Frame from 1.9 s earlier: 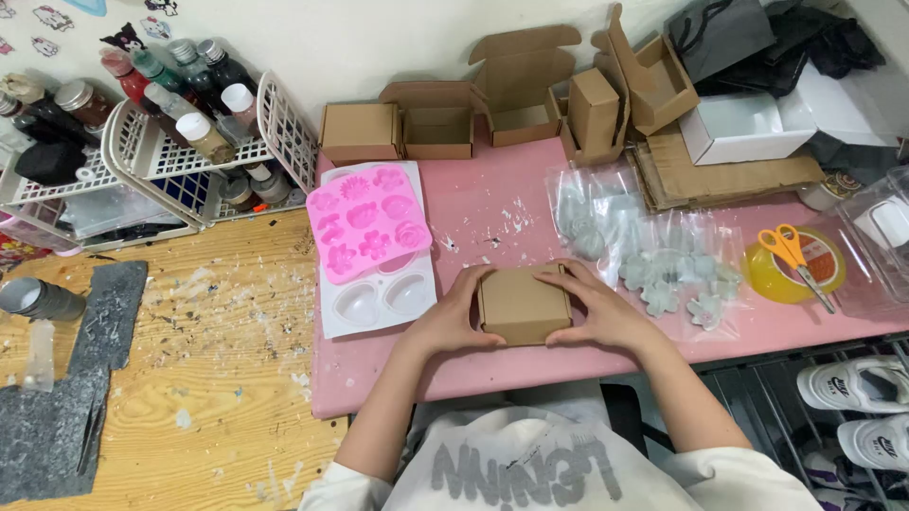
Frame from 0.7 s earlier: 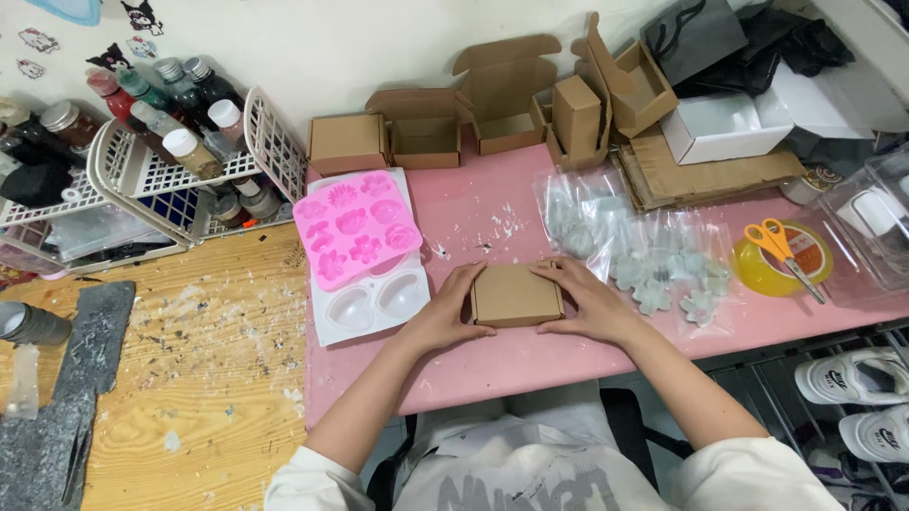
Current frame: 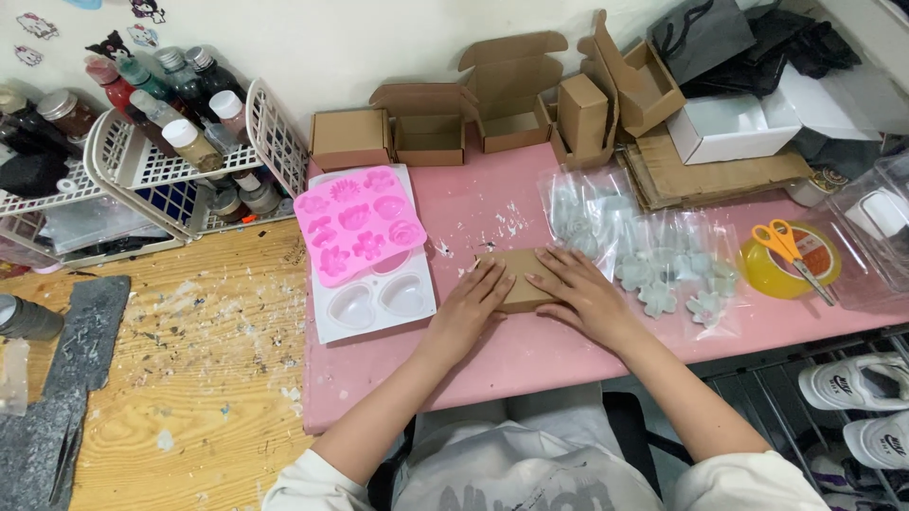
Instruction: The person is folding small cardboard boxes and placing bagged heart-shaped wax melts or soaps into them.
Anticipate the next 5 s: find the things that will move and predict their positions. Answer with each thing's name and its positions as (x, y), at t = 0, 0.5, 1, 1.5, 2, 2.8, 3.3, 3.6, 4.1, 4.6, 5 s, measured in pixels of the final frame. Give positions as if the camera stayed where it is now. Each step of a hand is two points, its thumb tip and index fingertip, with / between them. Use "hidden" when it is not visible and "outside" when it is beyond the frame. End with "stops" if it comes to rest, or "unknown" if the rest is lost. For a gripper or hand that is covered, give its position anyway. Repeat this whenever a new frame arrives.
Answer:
small brown cardboard box: (521, 278) (507, 241) (484, 214) (470, 208) (468, 205) (448, 129) (444, 117) stops
small brown cardboard box: (429, 132) (429, 132) (429, 132) (428, 118) (496, 111) (563, 133) (547, 164) (533, 182) (522, 200) (515, 205) (513, 205)
clear bag with gray heart-shaped melt: hidden hidden hidden hidden hidden hidden hidden hidden (595, 226) (595, 226) (587, 210)
left hand: (503, 317)/(511, 275) (494, 268)/(508, 231) (483, 256)/(481, 219) (510, 269)/(492, 220) (512, 265)/(498, 216) (480, 174)/(472, 136) (476, 145)/(468, 121) (453, 131)/(440, 109) (499, 248)/(498, 218) (490, 255)/(495, 239) (490, 252)/(488, 246)
right hand: (539, 313)/(530, 275) (526, 275)/(521, 238) (510, 210)/(502, 200) (448, 150)/(449, 142) (517, 160)/(522, 146) (579, 180)/(582, 165) (570, 200)/(568, 189) (555, 212)/(553, 205) (580, 201)/(573, 173) (611, 234)/(618, 210) (618, 204)/(620, 200)

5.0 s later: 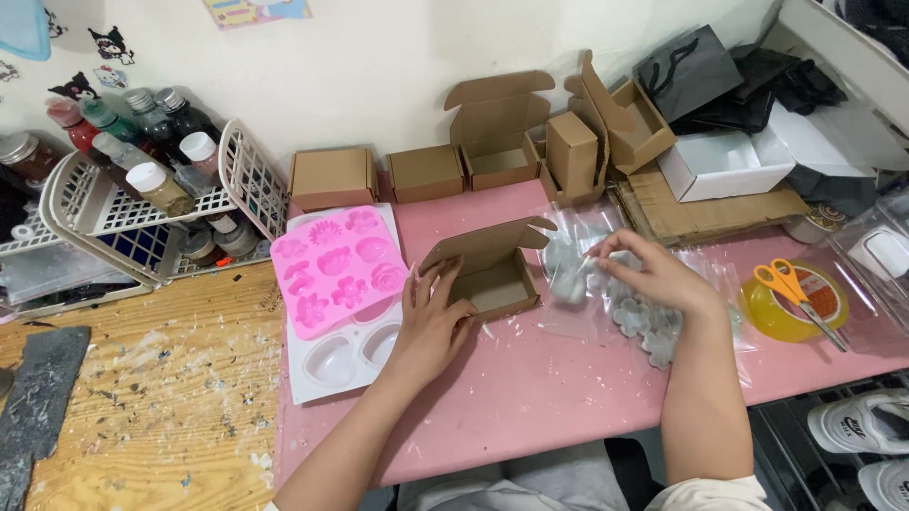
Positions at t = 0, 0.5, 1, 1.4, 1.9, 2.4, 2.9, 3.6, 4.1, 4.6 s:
clear bag with gray heart-shaped melt: (570, 274) (551, 261) (509, 272) (499, 282) (500, 290) (496, 286) (486, 280) (486, 280) (486, 280) hidden
clear bag with gray rose-shaped melt: hidden hidden hidden hidden hidden hidden (561, 262) (557, 265) (584, 269) (516, 277)
left hand: (470, 321)/(467, 315) (476, 333)/(486, 312) (477, 339)/(490, 317) (477, 333)/(485, 312) (481, 336)/(484, 309) (477, 333)/(471, 322) (464, 321)/(455, 316) (461, 321)/(452, 315) (462, 327)/(464, 308) (466, 323)/(458, 306)
right hand: (601, 267)/(604, 262) (591, 232)/(595, 228) (532, 265)/(537, 243) (523, 275)/(529, 266) (520, 281)/(526, 263) (519, 282)/(537, 274) (568, 254)/(583, 238) (561, 255)/(572, 220) (599, 230)/(599, 229) (560, 247)/(558, 248)

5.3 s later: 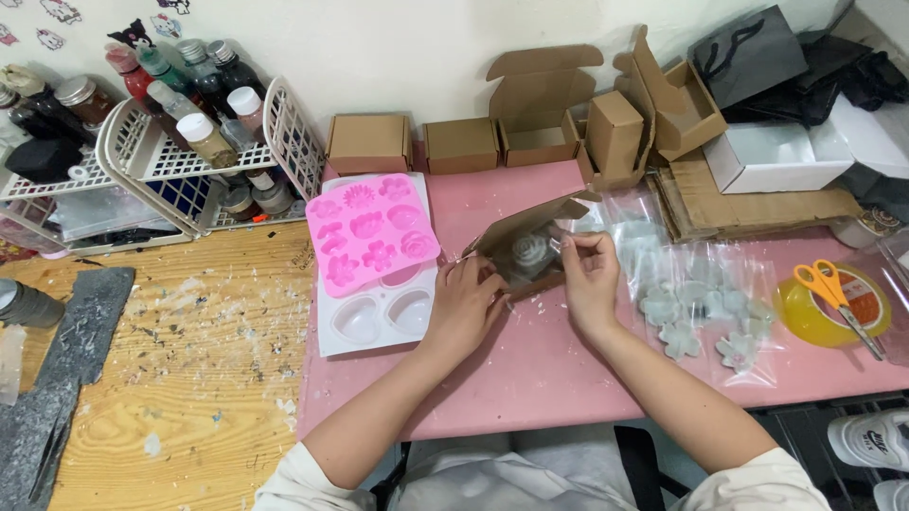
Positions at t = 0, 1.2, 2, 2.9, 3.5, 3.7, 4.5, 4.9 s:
small brown cardboard box: (528, 248) (529, 260) (519, 268) (523, 270) (529, 276) (530, 283) (536, 279) (534, 291)
clear bag with gray rose-shaped melt: (531, 251) (516, 272) (516, 272) (516, 272) hidden hidden hidden hidden
left hand: (504, 299)/(501, 286) (495, 288)/(483, 274) (469, 262)/(469, 237) (493, 275)/(475, 239) (499, 304)/(496, 247) (479, 322)/(468, 248) (494, 324)/(512, 265) (500, 344)/(513, 279)
right hand: (566, 241)/(573, 242) (579, 242)/(598, 259) (565, 253)/(573, 205) (565, 249)/(566, 236) (570, 288)/(565, 254) (579, 298)/(569, 264) (578, 313)/(563, 250) (585, 316)/(582, 267)

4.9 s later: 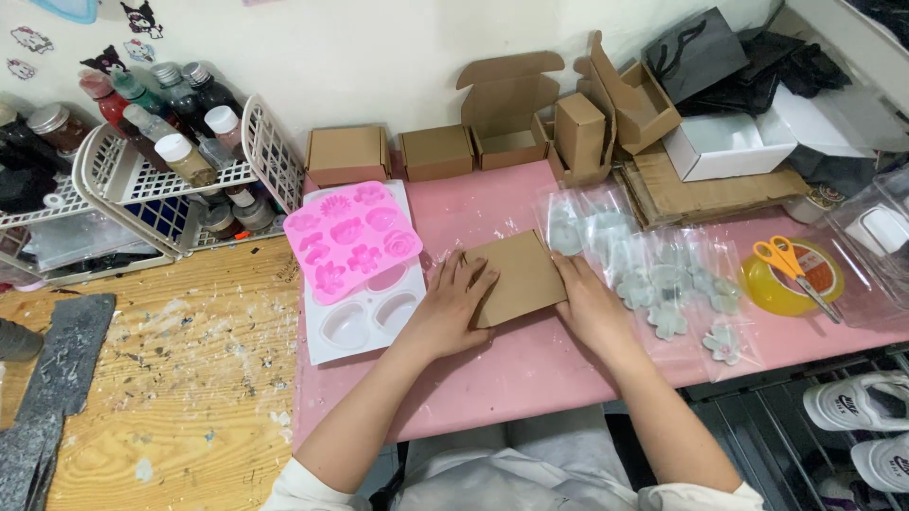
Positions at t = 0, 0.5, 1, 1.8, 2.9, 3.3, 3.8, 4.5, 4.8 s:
small brown cardboard box: (514, 280) (534, 293) (528, 286) stops
left hand: (485, 333)/(494, 268) (506, 338)/(512, 275) (514, 334)/(518, 264) (497, 290)/(505, 273) (516, 326)/(514, 264) stops
right hand: (565, 300)/(559, 253) (573, 284)/(574, 266) (579, 274)/(578, 257) (562, 288)/(577, 228) (586, 260)/(578, 254) (586, 262)/(603, 238) (582, 261)/(585, 238) (584, 258)/(589, 234) (582, 256)/(581, 244)

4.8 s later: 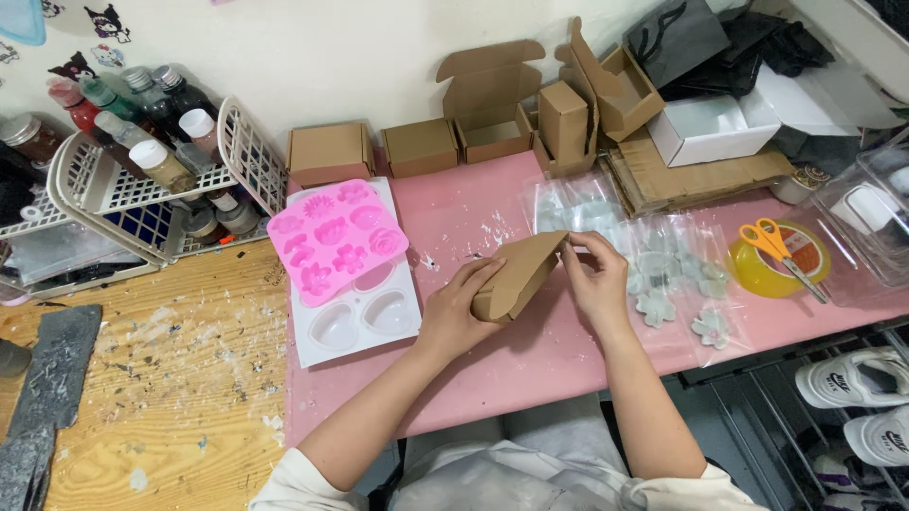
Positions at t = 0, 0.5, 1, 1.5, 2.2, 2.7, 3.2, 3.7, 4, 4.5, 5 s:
left hand: (507, 320)/(502, 260) (510, 305)/(488, 249) (514, 317)/(488, 264) (528, 344)/(521, 273) (530, 341)/(522, 273) (526, 345)/(524, 274) (522, 343)/(526, 278) (509, 336)/(517, 282) (512, 327)/(513, 277) (510, 307)/(507, 278) (507, 327)/(503, 287)
right hand: (564, 246)/(563, 234) (563, 248)/(557, 231) (555, 250)/(555, 222) (552, 251)/(542, 227) (515, 332)/(527, 312) (531, 324)/(532, 314) (567, 290)/(554, 243) (562, 296)/(544, 272) (553, 295)/(536, 257) (534, 312)/(532, 257) (556, 307)/(566, 236)

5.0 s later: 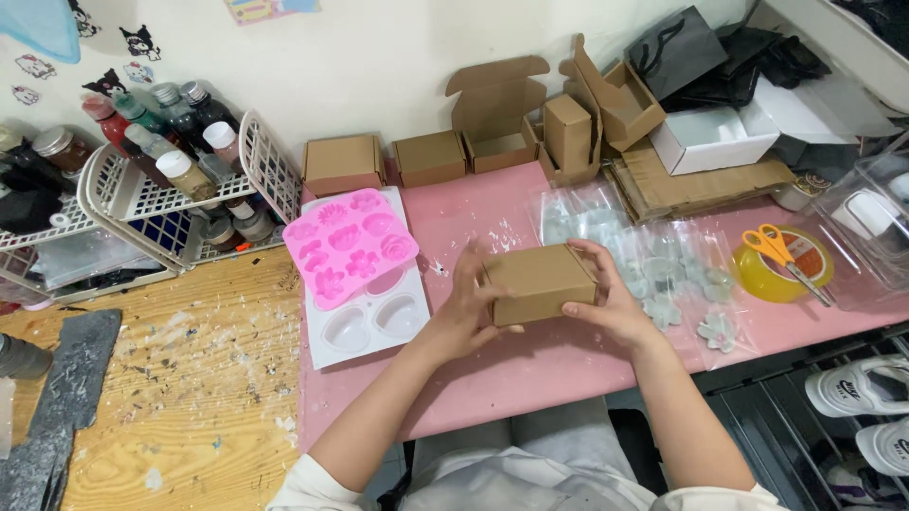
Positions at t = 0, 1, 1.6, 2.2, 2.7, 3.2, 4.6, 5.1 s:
small brown cardboard box: (540, 284) (524, 273) (506, 261) (425, 156) (424, 138) stops
open brown cardboard box: (498, 128) (498, 128) (498, 128) (498, 128) (498, 128) (504, 126) (506, 267) (523, 269)
left hand: (515, 331)/(512, 290) (501, 322)/(482, 244) (490, 309)/(469, 236) (469, 272)/(454, 246) (427, 227)/(419, 211) (484, 215)/(469, 196) (468, 251)/(462, 233) (479, 260)/(476, 238)
right hand: (563, 312)/(573, 243) (561, 303)/(564, 233) (543, 291)/(557, 225) (450, 155)/(454, 157) (441, 134)/(456, 165) (489, 173)/(495, 158) (640, 309)/(644, 294) (624, 322)/(641, 298)

